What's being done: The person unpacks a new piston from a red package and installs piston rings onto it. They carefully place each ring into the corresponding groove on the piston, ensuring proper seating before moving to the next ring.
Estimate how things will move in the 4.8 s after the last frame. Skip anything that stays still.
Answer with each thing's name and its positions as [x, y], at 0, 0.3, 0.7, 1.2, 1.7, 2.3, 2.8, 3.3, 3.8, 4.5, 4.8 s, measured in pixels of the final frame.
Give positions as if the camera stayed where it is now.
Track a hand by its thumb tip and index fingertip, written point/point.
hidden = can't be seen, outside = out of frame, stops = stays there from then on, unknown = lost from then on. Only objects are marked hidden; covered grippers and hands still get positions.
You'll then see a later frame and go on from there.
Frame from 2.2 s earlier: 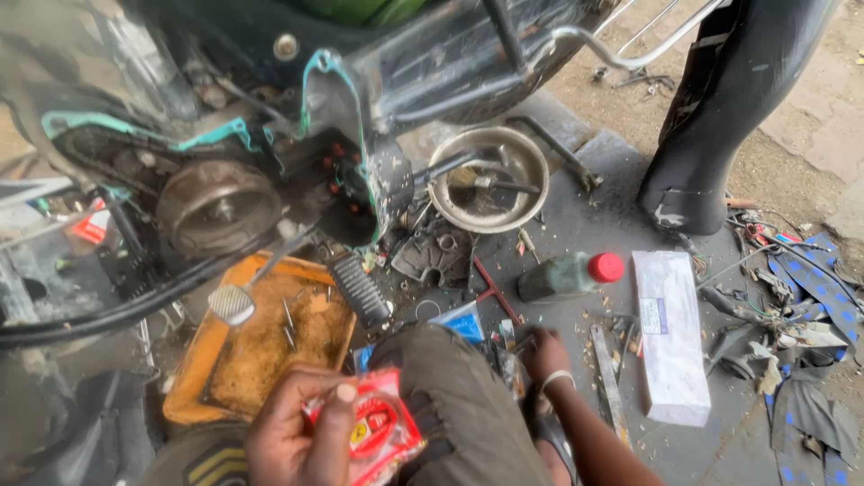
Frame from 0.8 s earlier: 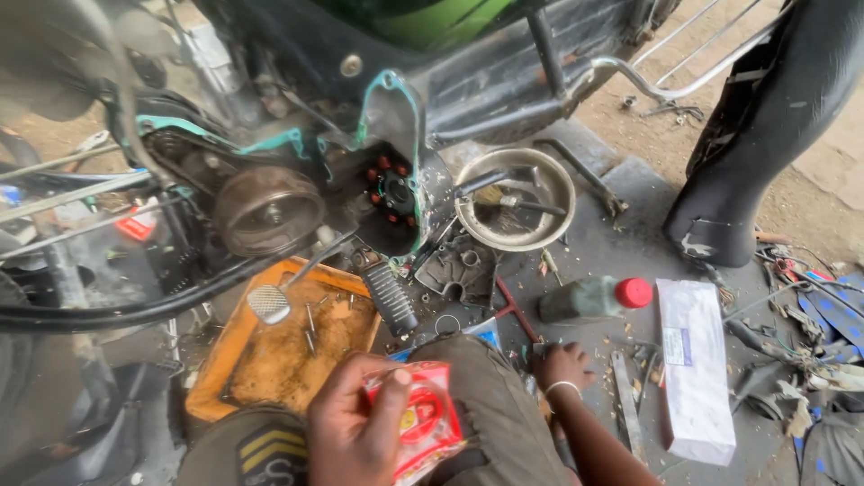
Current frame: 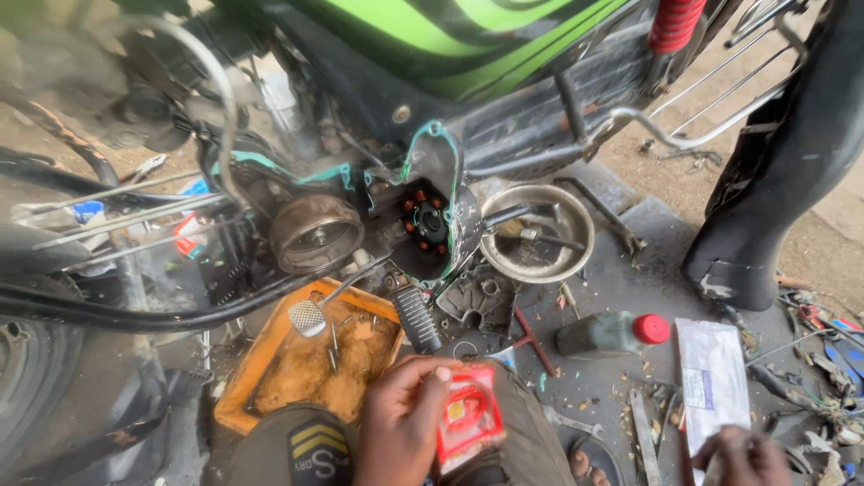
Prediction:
red plastic packet: [467, 412] [482, 399] [493, 404] [492, 414] [517, 477] [516, 482] [536, 478] [517, 467] [524, 476] [508, 441] [519, 445]
flat metal blade with orange end: [711, 470] hidden hidden hidden [647, 422] [638, 442] hidden hidden hidden [746, 448] [644, 472]
left hand: [444, 372]/[457, 371] [468, 382]/[470, 364] [480, 398]/[477, 383] [479, 388]/[490, 400] [500, 406]/[509, 394] [499, 402]/[505, 413] [516, 417]/[517, 427] [495, 406]/[497, 416] [523, 403]/[518, 407] [494, 384]/[492, 385] [500, 385]/[492, 387]

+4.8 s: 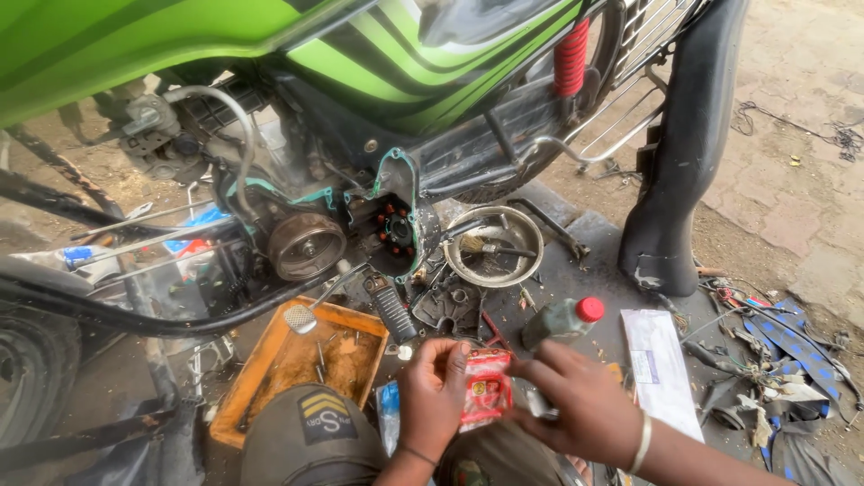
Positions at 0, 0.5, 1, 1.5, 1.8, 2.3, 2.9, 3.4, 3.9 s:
red plastic packet: [485, 389] [475, 400] [470, 424] [455, 399] [465, 402] [456, 415] [460, 403] [469, 412] [491, 359]
flat metal blade with orange end: [574, 389] [499, 386] [522, 389] [516, 388] [551, 367] [544, 368] [541, 389] [535, 379] hidden
left hand: [467, 347]/[462, 352] [467, 355]/[461, 360] [462, 377]/[464, 382] [440, 359]/[442, 369] [444, 361]/[449, 373] [453, 382]/[460, 379] [449, 370]/[449, 374] [464, 360]/[476, 366] [470, 383]/[474, 369]
right hand: [513, 416]/[514, 370] [491, 397]/[474, 360] [492, 416]/[470, 393] [485, 425]/[466, 400] [498, 399]/[484, 376] [491, 408]/[485, 396] [480, 419]/[478, 396] [496, 402]/[470, 384] [515, 349]/[508, 343]

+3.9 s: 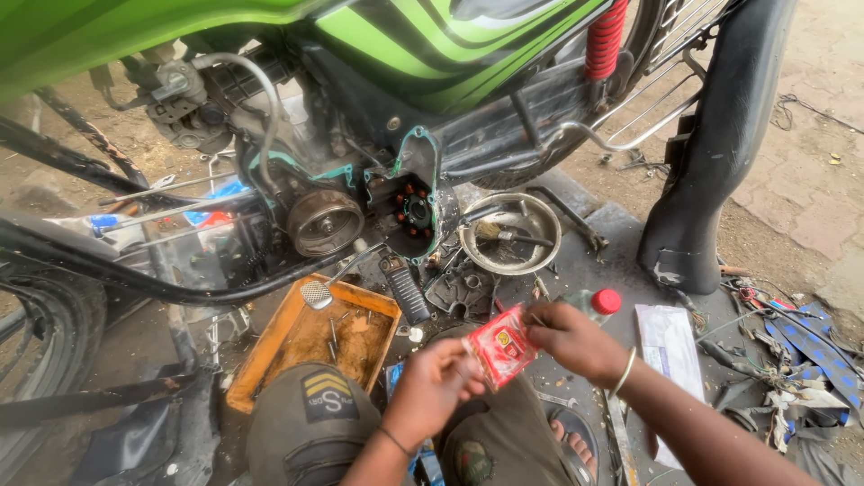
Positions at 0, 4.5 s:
left hand: [478, 369]/[483, 355] outside

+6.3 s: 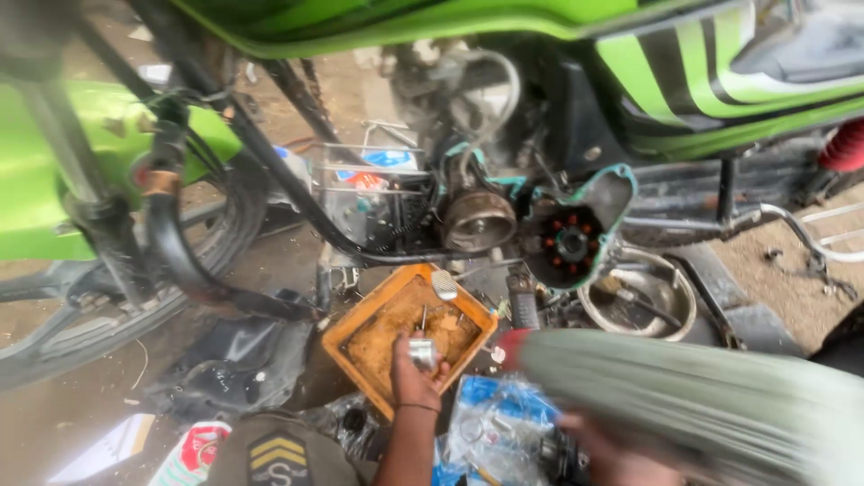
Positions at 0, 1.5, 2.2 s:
silver piston: [421, 354] [409, 336] [418, 339]
oil bottle with red cap: hidden [727, 351] outside
left hand: [401, 333]/[420, 336] [428, 326]/[386, 317] [430, 315]/[417, 327]

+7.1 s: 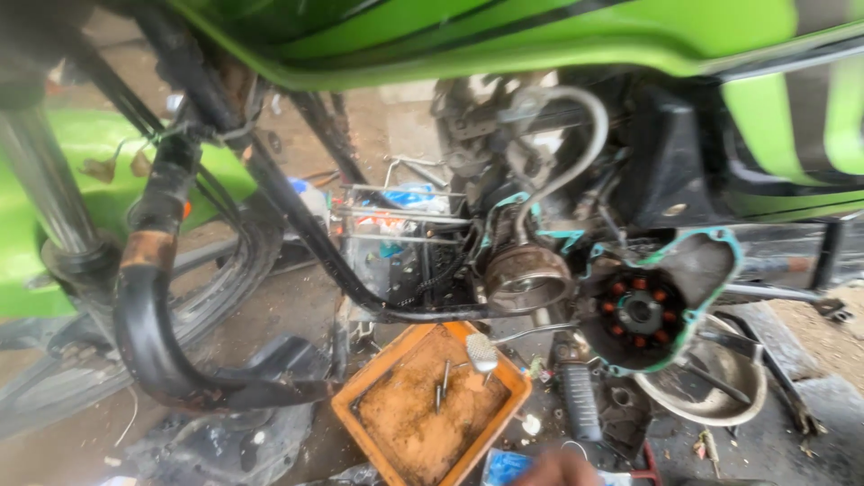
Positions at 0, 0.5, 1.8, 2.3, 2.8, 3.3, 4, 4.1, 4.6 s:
silver piston: hidden [553, 427] [522, 396] [502, 384] [493, 398] [481, 392] [497, 395] [497, 396] [510, 400]

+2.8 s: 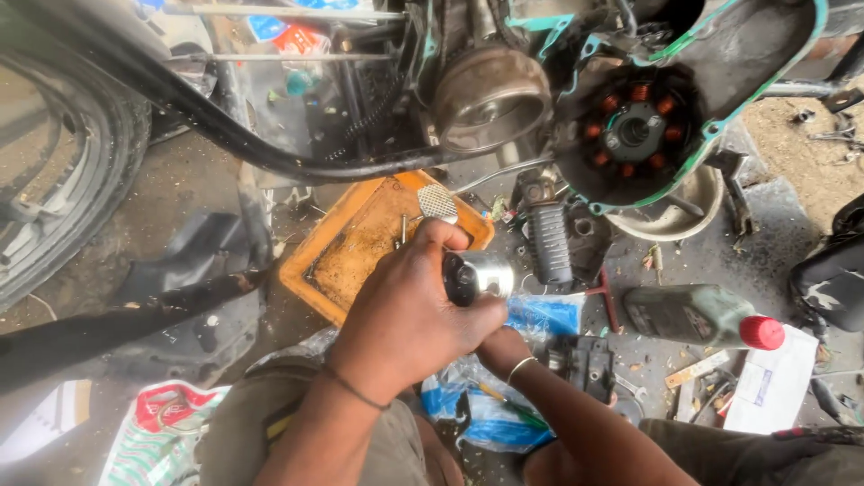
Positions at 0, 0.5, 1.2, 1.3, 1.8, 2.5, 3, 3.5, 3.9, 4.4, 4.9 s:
silver piston: [479, 279] [462, 273] [484, 274] [484, 276] [501, 279] [493, 267] [499, 264] [508, 263] [529, 215] [562, 298] [544, 282]
thin metal piston ring: hidden hidden hidden hidden hidden hidden hidden hidden [542, 358] [564, 423] [565, 428]
left hand: [498, 301]/[458, 243] [480, 296]/[443, 242] [500, 297]/[463, 240] [502, 297]/[464, 240] [516, 305]/[478, 246] [507, 296]/[469, 233] [510, 294]/[473, 231] [528, 291]/[485, 233] [549, 237]/[501, 202] [552, 280]/[556, 299] [512, 263]/[535, 274]
right hand: [480, 342]/[477, 340] [475, 334]/[475, 334] [487, 338]/[488, 333] [488, 334]/[489, 329] [504, 338]/[502, 337] [452, 330]/[451, 323] [458, 342]/[452, 320] [483, 359]/[484, 340] [549, 359]/[544, 360] [613, 460]/[593, 439] [587, 480]/[565, 442]

